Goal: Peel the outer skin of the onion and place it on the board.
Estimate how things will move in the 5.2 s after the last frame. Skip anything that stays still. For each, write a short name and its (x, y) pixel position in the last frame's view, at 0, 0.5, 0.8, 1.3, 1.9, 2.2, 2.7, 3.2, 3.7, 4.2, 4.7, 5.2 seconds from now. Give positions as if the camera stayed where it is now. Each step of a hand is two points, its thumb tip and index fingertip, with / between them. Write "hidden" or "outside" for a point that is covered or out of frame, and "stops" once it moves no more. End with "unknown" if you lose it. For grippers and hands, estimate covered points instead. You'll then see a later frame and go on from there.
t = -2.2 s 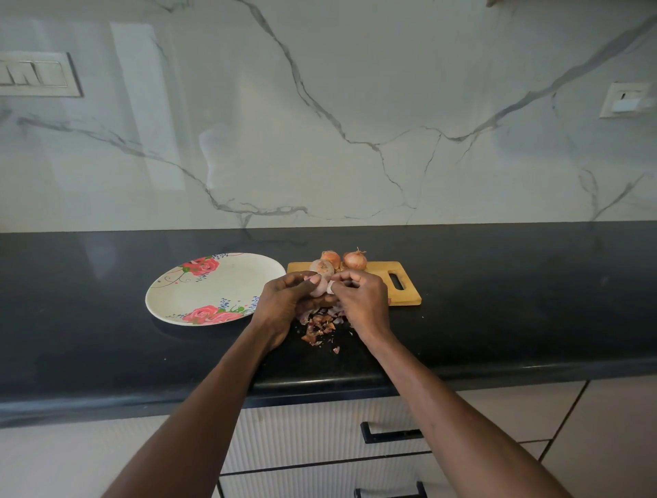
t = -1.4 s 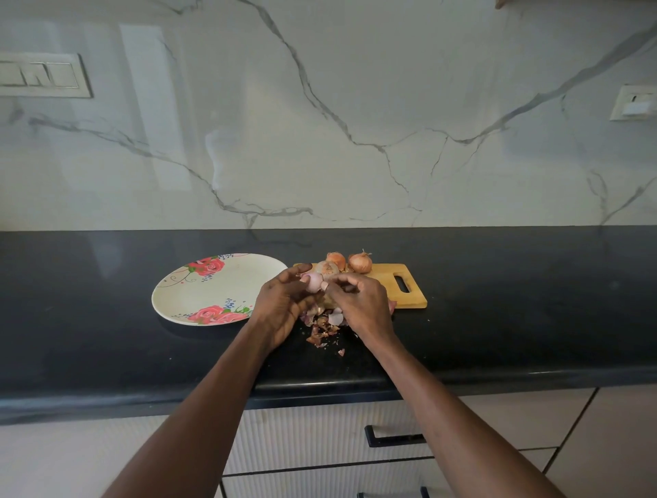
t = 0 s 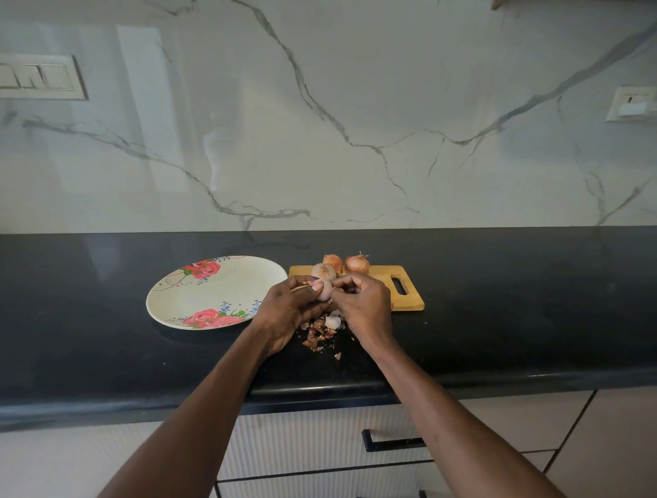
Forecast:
left hand: (320, 284)/(323, 281) (315, 283)/(319, 279) (316, 286)/(317, 272) (317, 287)/(321, 277) (319, 288)/(319, 280) (318, 291)/(320, 280) (325, 305)/(328, 279) (333, 305)/(336, 284) (331, 303)/(334, 286) (325, 292)/(328, 282) (318, 288)/(325, 284) (319, 288)/(327, 284)
right hand: (324, 291)/(329, 288) (336, 291)/(333, 285) (339, 287)/(332, 285) (323, 290)/(327, 278) (335, 288)/(331, 285) (337, 284)/(334, 298) (314, 287)/(325, 270) (331, 280)/(325, 289) (338, 277)/(331, 280) (346, 284)/(333, 274) (326, 287)/(330, 279) (333, 288)/(330, 282)

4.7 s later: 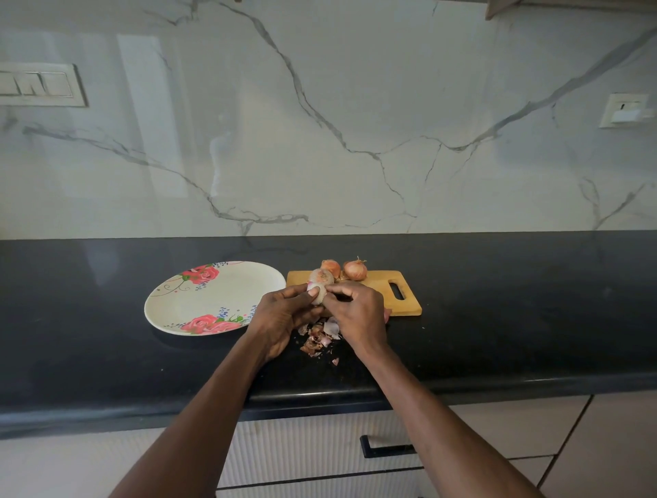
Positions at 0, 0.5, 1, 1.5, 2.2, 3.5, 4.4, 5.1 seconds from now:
right hand: (324, 293)/(328, 284) (330, 293)/(328, 288) (330, 288)/(328, 290) (323, 292)/(328, 280) (316, 295)/(321, 302) (310, 308)/(320, 293) (311, 299)/(318, 289) (326, 294)/(324, 286)

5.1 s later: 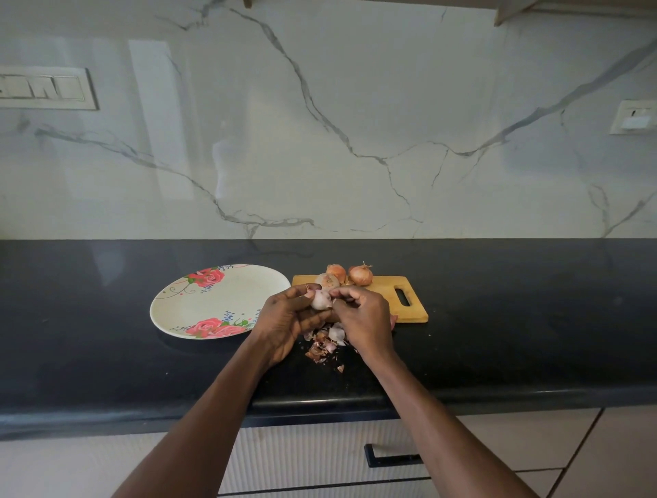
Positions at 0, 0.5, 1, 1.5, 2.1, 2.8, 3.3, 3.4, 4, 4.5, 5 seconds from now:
small pale pink onion: (321, 300) (320, 301) (323, 303) (320, 299) (309, 292) (312, 295) (320, 299) (313, 294) (312, 300) (311, 296) (317, 300)
left hand: (313, 295)/(321, 291) (314, 295)/(323, 292) (316, 299)/(327, 294) (313, 294)/(318, 294) (302, 286)/(308, 288) (309, 289)/(312, 288) (312, 289)/(321, 291) (305, 284)/(315, 288) (308, 287)/(312, 300) (302, 284)/(309, 299) (310, 287)/(315, 301)
right hand: (332, 299)/(329, 291) (330, 297)/(329, 295) (339, 298)/(333, 300) (328, 303)/(328, 296) (321, 316)/(317, 316) (323, 302)/(323, 312) (337, 295)/(341, 315) (337, 298)/(339, 315) (316, 297)/(327, 313) (324, 300)/(323, 301) (327, 294)/(330, 300)

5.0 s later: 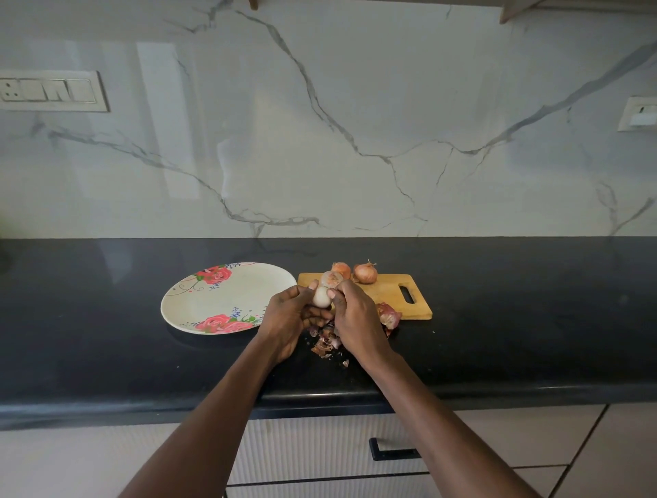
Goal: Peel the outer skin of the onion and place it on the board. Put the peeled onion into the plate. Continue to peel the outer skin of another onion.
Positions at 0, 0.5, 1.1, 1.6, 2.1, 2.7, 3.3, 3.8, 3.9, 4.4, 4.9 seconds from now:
small pale pink onion: (322, 297) (317, 293) (323, 296) (321, 299) (312, 291) (202, 288) (197, 301) (206, 302) stops
left hand: (316, 284)/(321, 298) (310, 283)/(322, 293) (318, 283)/(325, 295) (320, 286)/(329, 301) (311, 281)/(321, 291) (209, 292)/(196, 277) (203, 300)/(180, 289) (279, 282)/(279, 283) (304, 274)/(303, 272) (342, 287)/(334, 264) (332, 282)/(333, 271)
right hand: (332, 291)/(335, 297) (343, 292)/(345, 286) (336, 296)/(334, 298) (339, 294)/(343, 301) (344, 295)/(339, 289) (261, 291)/(258, 278) (263, 302)/(258, 296) (315, 265)/(308, 271) (347, 254)/(340, 254) (354, 267)/(352, 259) (337, 286)/(333, 267)

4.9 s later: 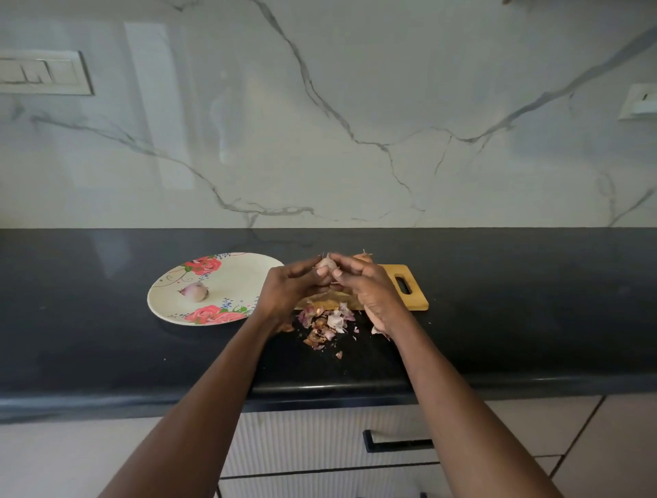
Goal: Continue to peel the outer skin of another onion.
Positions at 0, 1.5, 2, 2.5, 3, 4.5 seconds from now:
larger pinkish-brown onion: (327, 269) (320, 284) (321, 289) (323, 286) (313, 276) (311, 273)
left hand: (325, 272)/(326, 260) (316, 272)/(320, 272) (313, 269)/(320, 292) (312, 275)/(323, 273) (302, 274)/(314, 267) (296, 270)/(306, 265)
right hand: (331, 276)/(327, 257) (328, 283)/(328, 271) (335, 280)/(330, 277) (344, 275)/(340, 271) (342, 286)/(340, 280) (326, 276)/(331, 266)

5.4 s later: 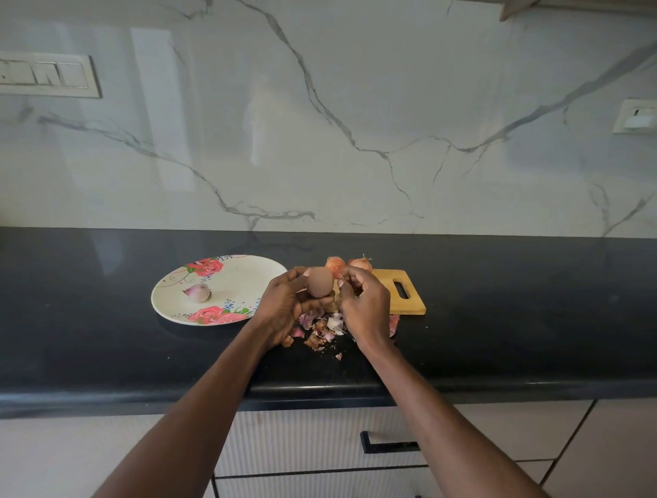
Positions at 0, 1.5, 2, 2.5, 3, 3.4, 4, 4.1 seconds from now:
larger pinkish-brown onion: (319, 281) (322, 277) (323, 281) (317, 284) (334, 277) (329, 277) (323, 283) (324, 284)
left hand: (307, 277)/(319, 277) (312, 275)/(314, 273) (309, 270)/(313, 279) (300, 269)/(306, 274) (307, 280)/(310, 274) (325, 280)/(328, 267) (306, 266)/(314, 271) (306, 271)/(313, 271)
right hand: (342, 280)/(339, 270) (314, 287)/(331, 261) (319, 290)/(329, 265) (310, 299)/(321, 267) (319, 292)/(335, 266) (317, 293)/(331, 261) (313, 299)/(324, 267) (319, 303)/(322, 270)

